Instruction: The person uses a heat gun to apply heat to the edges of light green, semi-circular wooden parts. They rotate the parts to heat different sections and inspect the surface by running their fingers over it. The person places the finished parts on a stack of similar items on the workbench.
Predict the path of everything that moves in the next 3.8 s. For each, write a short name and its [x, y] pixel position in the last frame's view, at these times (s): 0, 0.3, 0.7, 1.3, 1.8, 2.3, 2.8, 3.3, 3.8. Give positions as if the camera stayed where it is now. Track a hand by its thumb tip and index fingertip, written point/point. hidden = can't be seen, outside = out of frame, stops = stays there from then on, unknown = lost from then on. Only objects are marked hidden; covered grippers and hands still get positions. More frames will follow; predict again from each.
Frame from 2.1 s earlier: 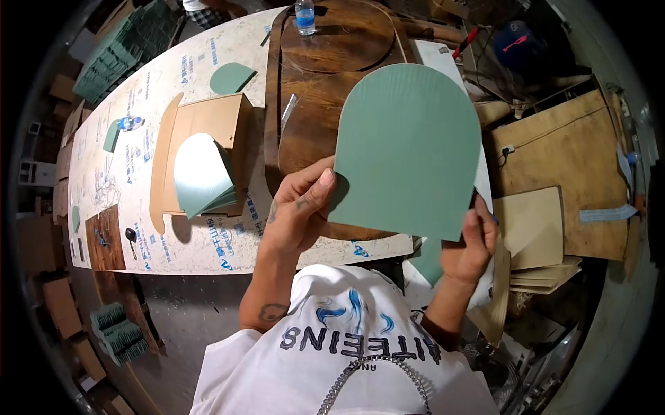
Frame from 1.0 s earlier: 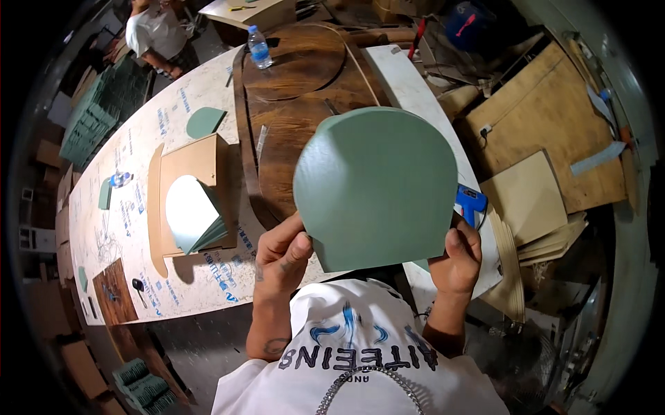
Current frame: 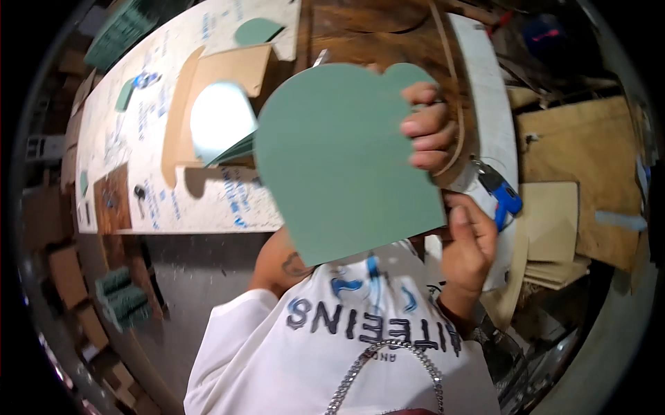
light green arch-shaped wooden panel: [346, 161] [352, 157] [349, 168] [360, 124] [353, 124] [349, 124] [354, 132] [354, 144] [368, 123]
left hand: [373, 70]/[421, 100] [376, 87]/[431, 96] [380, 71]/[445, 109] [254, 121]/[299, 93] [235, 145]/[230, 110] [212, 152]/[259, 119] [204, 180]/[242, 124] [196, 175]/[283, 105] [278, 91]/[327, 77]
right hand: [461, 207]/[440, 197] [463, 199]/[437, 189] [434, 212]/[423, 186] [457, 195]/[420, 173] [481, 210]/[422, 182] [482, 220]/[428, 187] [478, 241]/[431, 196] [479, 214]/[442, 188] [411, 228]/[415, 197]

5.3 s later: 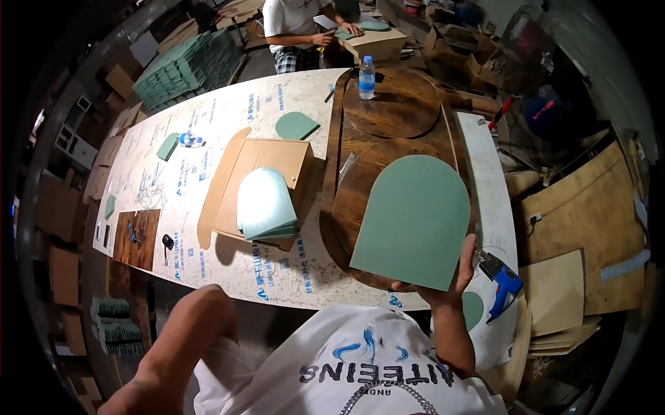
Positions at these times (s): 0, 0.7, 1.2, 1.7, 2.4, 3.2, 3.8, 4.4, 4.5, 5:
light green arch-shaped wooden panel: [414, 223] [426, 222] [440, 222] [441, 224] [426, 228] [417, 232] [350, 212] [324, 207] [317, 202] [309, 241]
right hand: [484, 241]/[436, 217] [490, 241]/[442, 215] [509, 243]/[466, 216] [508, 247]/[468, 214] [500, 251]/[461, 227] [495, 244]/[457, 223] [437, 203]/[400, 188] [400, 191]/[374, 184] [385, 190]/[358, 184] [391, 236]/[374, 215]

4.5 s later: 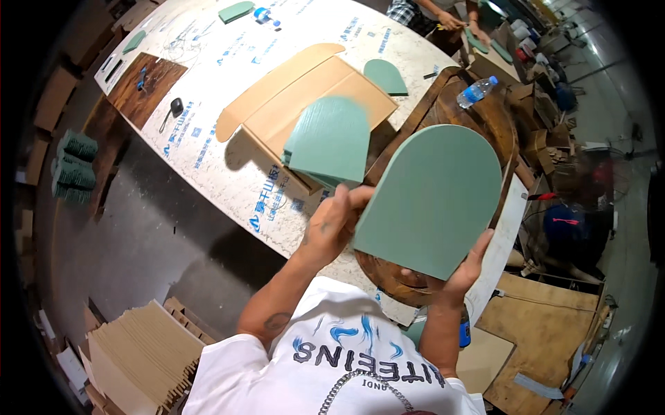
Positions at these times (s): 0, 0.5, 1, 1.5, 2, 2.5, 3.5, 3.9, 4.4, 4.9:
light green arch-shaped wooden panel: [429, 202] [411, 244] [456, 286] [463, 273] [440, 254] [456, 272] [520, 276] [521, 272] stops
blue and black heat gun: [464, 331] [464, 331] [464, 331] [464, 331] [464, 331] [456, 321] [518, 368] [517, 370] [505, 374] [506, 375]
left hand: [341, 191]/[387, 199] [376, 197]/[390, 193] [436, 230]/[435, 228] [407, 207]/[453, 219] [429, 241]/[432, 225] [450, 256]/[455, 236] [537, 253]/[537, 233] [538, 251]/[534, 223] [533, 255]/[531, 220] [532, 254]/[528, 224]
right hand: [487, 236]/[461, 206] [482, 290]/[466, 252] [503, 331]/[491, 288] [500, 294]/[486, 282] [458, 304]/[461, 306] [446, 330]/[450, 337] [514, 373]/[518, 376] [515, 376]/[519, 381] [505, 380]/[513, 392] [503, 380]/[511, 400]

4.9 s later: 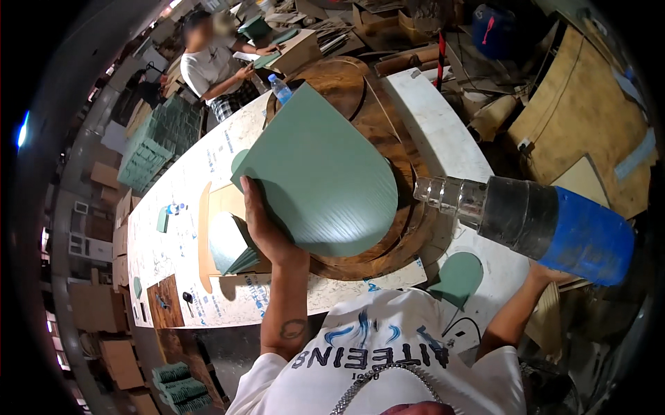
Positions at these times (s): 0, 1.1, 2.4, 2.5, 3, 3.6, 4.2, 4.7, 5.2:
light green arch-shaped wooden panel: [318, 173] [298, 191] [304, 186] [303, 187] [312, 191] [322, 202] [317, 193] [315, 189] [311, 190]
blue and black heat gun: [543, 223] [531, 197] [536, 205] [534, 202] [535, 188] [538, 178] [539, 200] [537, 217] [534, 232]
left hand: [244, 193]/[255, 170] [232, 213]/[240, 189] [236, 206]/[250, 183] [235, 206]/[252, 183] [242, 203]/[257, 182] [250, 203]/[266, 181] [248, 206]/[261, 183] [248, 203]/[261, 181] [246, 204]/[268, 185]
right hand: [545, 232]/[583, 240] [538, 211]/[580, 211] [540, 216]/[582, 216] [540, 214]/[582, 213] [543, 204]/[584, 200] [541, 195]/[591, 191] [541, 213]/[595, 219] [545, 226]/[588, 227] [542, 233]/[576, 230]

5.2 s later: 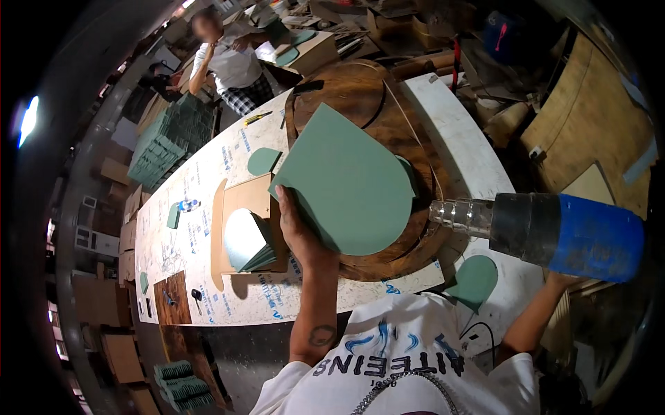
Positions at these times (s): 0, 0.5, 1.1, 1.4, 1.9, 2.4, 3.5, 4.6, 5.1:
light green arch-shaped wooden panel: [344, 184] [340, 201] [353, 208] [351, 206] [354, 206] [359, 221] [355, 220] [339, 218] [412, 229]
blue and black heat gun: [553, 231] [512, 204] [503, 218] [505, 217] [498, 215] stops
left hand: [278, 194]/[300, 177] [279, 212]/[298, 193] [299, 209]/[317, 195] [297, 205]/[316, 192] [292, 210]/[312, 196] [291, 230]/[296, 204] [288, 250]/[268, 220] [274, 252]/[281, 221] [376, 260]/[389, 252]
right hand: [561, 233]/[591, 230] [507, 230]/[516, 227] [496, 236]/[503, 244] [505, 231]/[518, 237] [442, 243]/[451, 190] [418, 293]/[416, 190] [416, 300]/[428, 221] [417, 266]/[426, 229] [492, 208]/[477, 187]

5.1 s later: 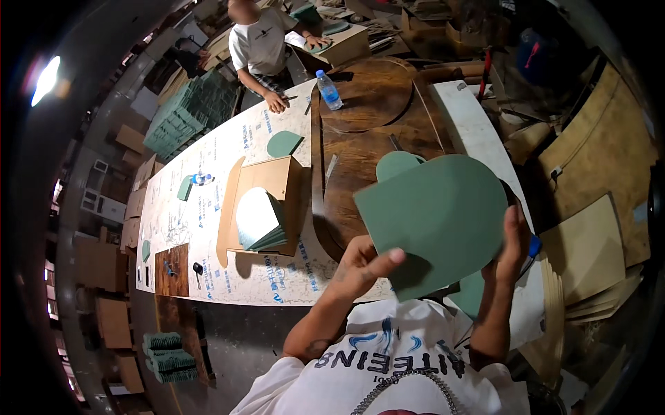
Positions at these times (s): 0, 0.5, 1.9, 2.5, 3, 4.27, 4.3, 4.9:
light green arch-shaped wooden panel: [433, 225] [433, 256] [422, 264] [428, 252] [421, 278] [442, 268] [442, 268] [429, 261]
left hand: [396, 250]/[409, 245] [341, 250]/[387, 181] [404, 210]/[436, 187] [403, 295]/[412, 183] [396, 303]/[389, 223] [386, 282]/[375, 208] [388, 276]/[381, 204] [395, 218]/[384, 230]
right hand: [511, 216]/[498, 195] [475, 252]/[463, 229] [453, 271]/[444, 236] [465, 246]/[451, 219] [462, 273]/[450, 249] [483, 268]/[483, 250] [484, 266]/[484, 248] [470, 264]/[470, 229]

